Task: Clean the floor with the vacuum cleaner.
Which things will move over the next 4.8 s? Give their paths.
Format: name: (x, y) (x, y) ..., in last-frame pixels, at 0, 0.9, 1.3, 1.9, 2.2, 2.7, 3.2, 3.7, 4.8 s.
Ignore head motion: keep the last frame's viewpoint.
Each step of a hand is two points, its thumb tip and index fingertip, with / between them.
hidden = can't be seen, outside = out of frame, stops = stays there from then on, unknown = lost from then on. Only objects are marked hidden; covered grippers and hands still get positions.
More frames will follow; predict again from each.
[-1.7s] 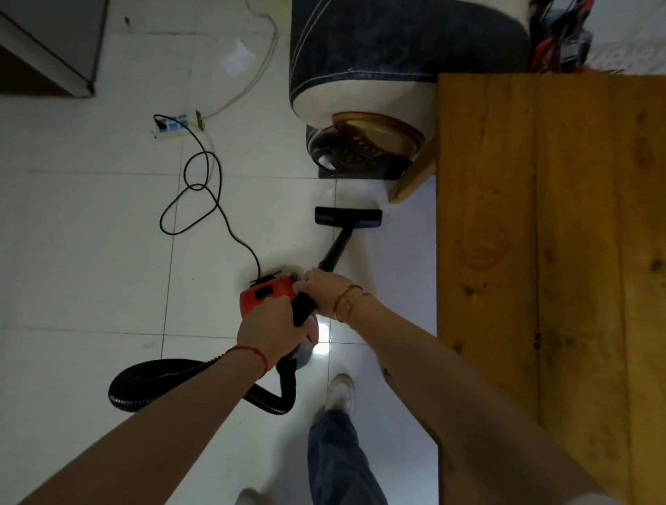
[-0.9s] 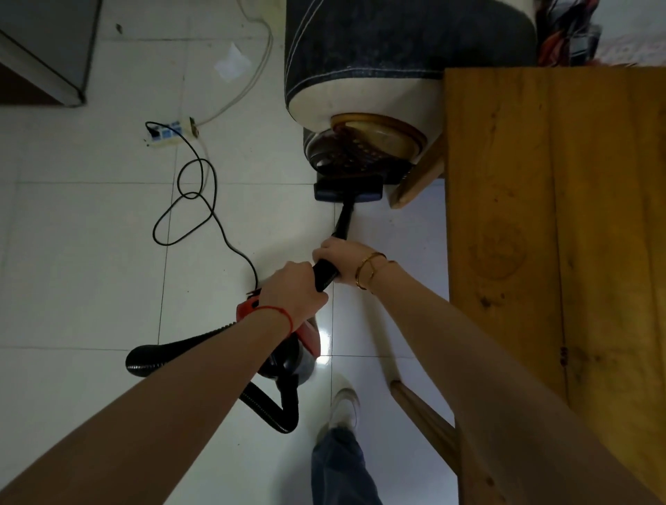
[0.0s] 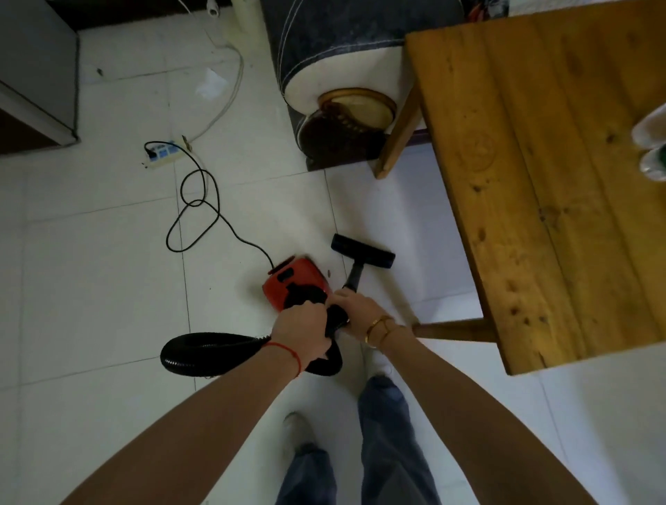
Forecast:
black vacuum hose and wand: (335, 317) (353, 324) (364, 252) (328, 218) (321, 202) (328, 223) (317, 304) (303, 393) outside
left hand: (331, 328)/(320, 316) (339, 329)/(337, 314) (354, 254)/(350, 243) (324, 224)/(318, 220) (318, 208)/(309, 206) (320, 228)/(318, 222) (305, 311)/(302, 294) (284, 395)/(295, 380) outside/(491, 504)
right hand: (335, 324)/(329, 310) (349, 331)/(346, 316) (363, 257)/(360, 249) (330, 222)/(322, 217) (325, 206)/(318, 202) (328, 229)/(320, 222) (314, 312)/(310, 296) (295, 396)/(297, 376) outside/(475, 487)

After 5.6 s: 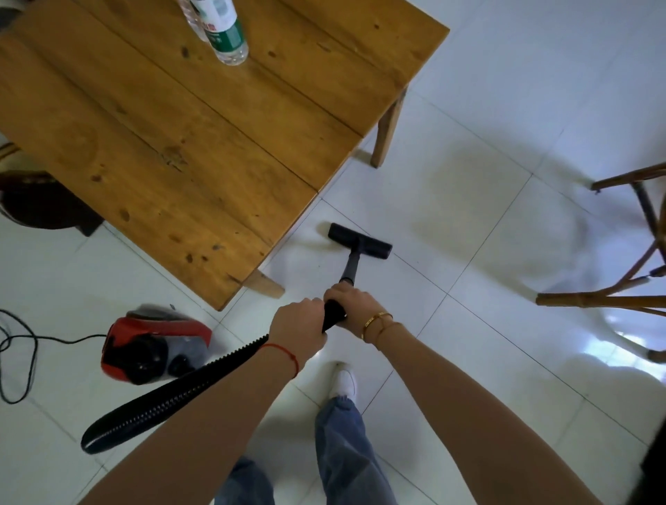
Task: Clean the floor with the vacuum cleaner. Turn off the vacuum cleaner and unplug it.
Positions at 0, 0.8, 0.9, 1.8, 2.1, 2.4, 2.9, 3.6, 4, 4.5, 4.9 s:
black vacuum hose and wand: (333, 312) (368, 278) (358, 296) (357, 304) (396, 238) (405, 216) (350, 284) (221, 420) (179, 453) (132, 475) (92, 448)
left hand: (322, 321)/(317, 311) (361, 284)/(356, 274) (349, 302)/(345, 292) (345, 309)/(343, 297) (389, 240)/(384, 233) (400, 219)/(395, 211) (339, 288)/(338, 281) (190, 432)/(199, 409) (124, 463)/(136, 438) outside outside
right hand: (332, 315)/(329, 303) (366, 280)/(363, 271) (357, 296)/(354, 287) (355, 306)/(353, 294) (396, 243)/(391, 232) (405, 219)/(400, 210) (352, 285)/(347, 276) (225, 423)/(224, 406) (197, 454)/(196, 437) (175, 478)/(174, 458) (120, 471)/(126, 451)

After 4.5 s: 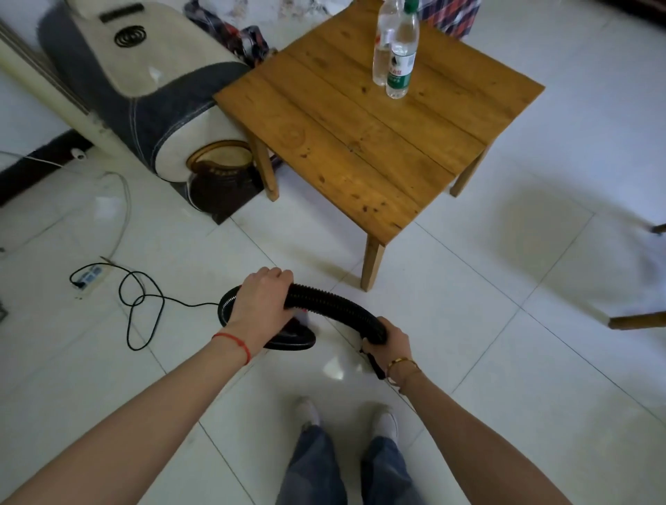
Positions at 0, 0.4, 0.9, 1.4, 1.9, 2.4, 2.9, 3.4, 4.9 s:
red canister vacuum cleaner: (286, 321) (286, 321) (286, 321) (286, 321) (286, 321) (286, 321) (286, 321) (286, 321) (219, 274)
black vacuum hose and wand: (359, 318) (316, 302) (296, 309) (286, 309) (279, 299) (279, 295) (273, 300) (268, 304) (197, 206)
left hand: (296, 303)/(289, 287) (233, 280)/(224, 267) (213, 316)/(210, 318) (239, 337)/(242, 322) (250, 336)/(264, 320) (227, 327)/(230, 307) (235, 315)/(235, 301) (234, 316)/(236, 302) (207, 261)/(207, 252)
right hand: (370, 341)/(367, 330) (329, 332)/(331, 321) (290, 327)/(297, 320) (270, 330)/(293, 310) (262, 321)/(293, 297) (272, 311)/(287, 296) (270, 310)/(281, 296) (268, 310)/(277, 302) (203, 219)/(213, 204)

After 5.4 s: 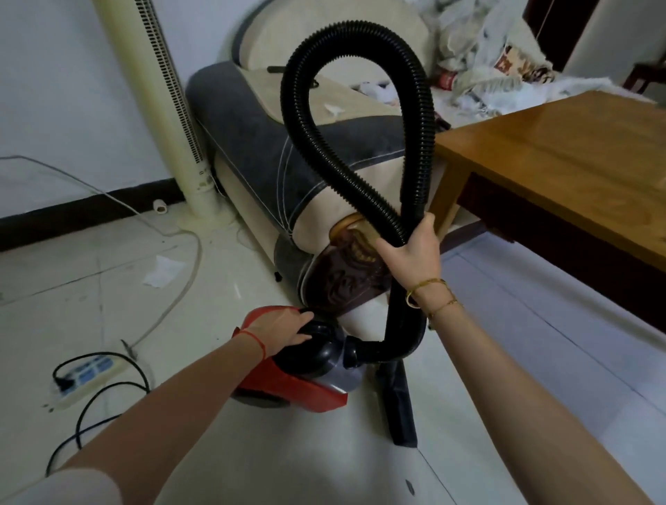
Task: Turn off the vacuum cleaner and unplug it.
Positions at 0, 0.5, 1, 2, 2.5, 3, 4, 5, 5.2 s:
red canister vacuum cleaner: (297, 359) (305, 360) (304, 356) (322, 337) stops
black vacuum hose and wand: (413, 203) (392, 197) (380, 199) (327, 240) stops
black power cord with plug: (99, 406) (99, 406) (99, 406) (99, 406) (99, 406) (99, 406) (104, 428) (98, 434) (113, 437)
left hand: (311, 332)/(312, 314) (313, 325)/(313, 305) (315, 318)/(310, 302) (134, 388)/(124, 359) (15, 436)/outside (18, 385)/(3, 371) (60, 387)/(48, 370) (59, 406)/(46, 402) (79, 434)/(54, 435)
right hand: (375, 237)/(407, 224) (357, 229)/(389, 212) (333, 236)/(391, 198) (200, 345)/(210, 304) (100, 369)/(111, 333) (52, 340)/(64, 322) (49, 377)/(62, 373) (68, 371)/(78, 374) (96, 378)/(98, 379)

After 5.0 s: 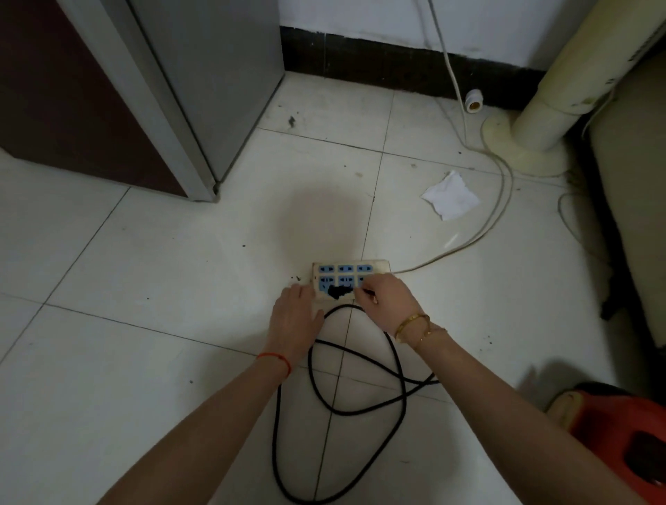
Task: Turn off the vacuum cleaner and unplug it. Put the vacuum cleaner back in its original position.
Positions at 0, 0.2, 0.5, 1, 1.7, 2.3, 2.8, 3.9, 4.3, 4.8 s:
red canister vacuum cleaner: (616, 443) (616, 443) (616, 443) (616, 443) (616, 443) (596, 467) (564, 461) (554, 454) outside outside
black power cord with plug: (349, 380) (352, 387) (357, 398) (385, 397) (589, 385) outside outside outside outside hidden
left hand: (323, 311)/(313, 294) (324, 353)/(303, 331) (314, 351)/(302, 346) (390, 338)/(395, 351) (640, 362)/(632, 370) outside outside outside outside unknown
right hand: (358, 289)/(370, 305) (378, 319)/(373, 316) (395, 343)/(391, 320) (435, 355)/(431, 334) outside unknown

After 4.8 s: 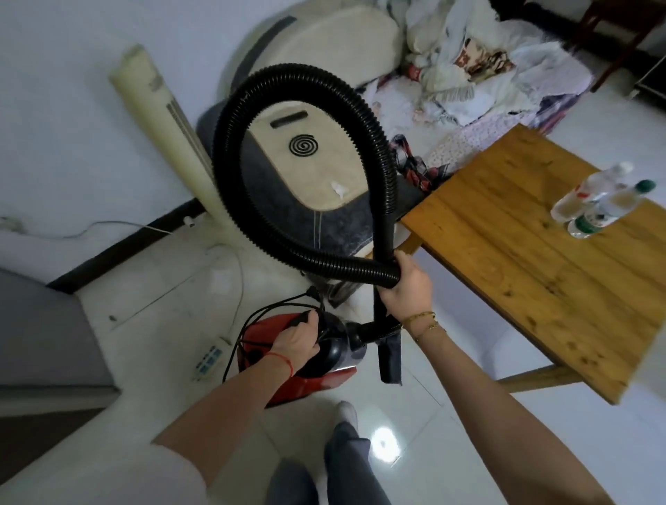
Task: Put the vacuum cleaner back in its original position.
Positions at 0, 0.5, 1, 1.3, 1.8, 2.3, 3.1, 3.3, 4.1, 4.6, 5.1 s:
red canister vacuum cleaner: (302, 352) (268, 368) (265, 378) (245, 397) outside outside outside outside hidden hidden hidden
black vacuum hose and wand: (383, 239) (344, 234) (324, 236) (274, 242) (61, 374) outside hidden hidden hidden hidden hidden
black power cord with plug: (265, 314) (204, 341) (189, 358) (152, 401) outside outside hidden hidden hidden hidden hidden
left hand: (314, 341)/(312, 314) (267, 364)/(264, 335) (256, 378)/(252, 344) (232, 403)/(218, 361) outside outside unknown
right hand: (377, 281)/(383, 261) (338, 288)/(346, 258) (321, 298)/(329, 268) (286, 309)/(286, 277) (121, 434)/(113, 405) outside unknown

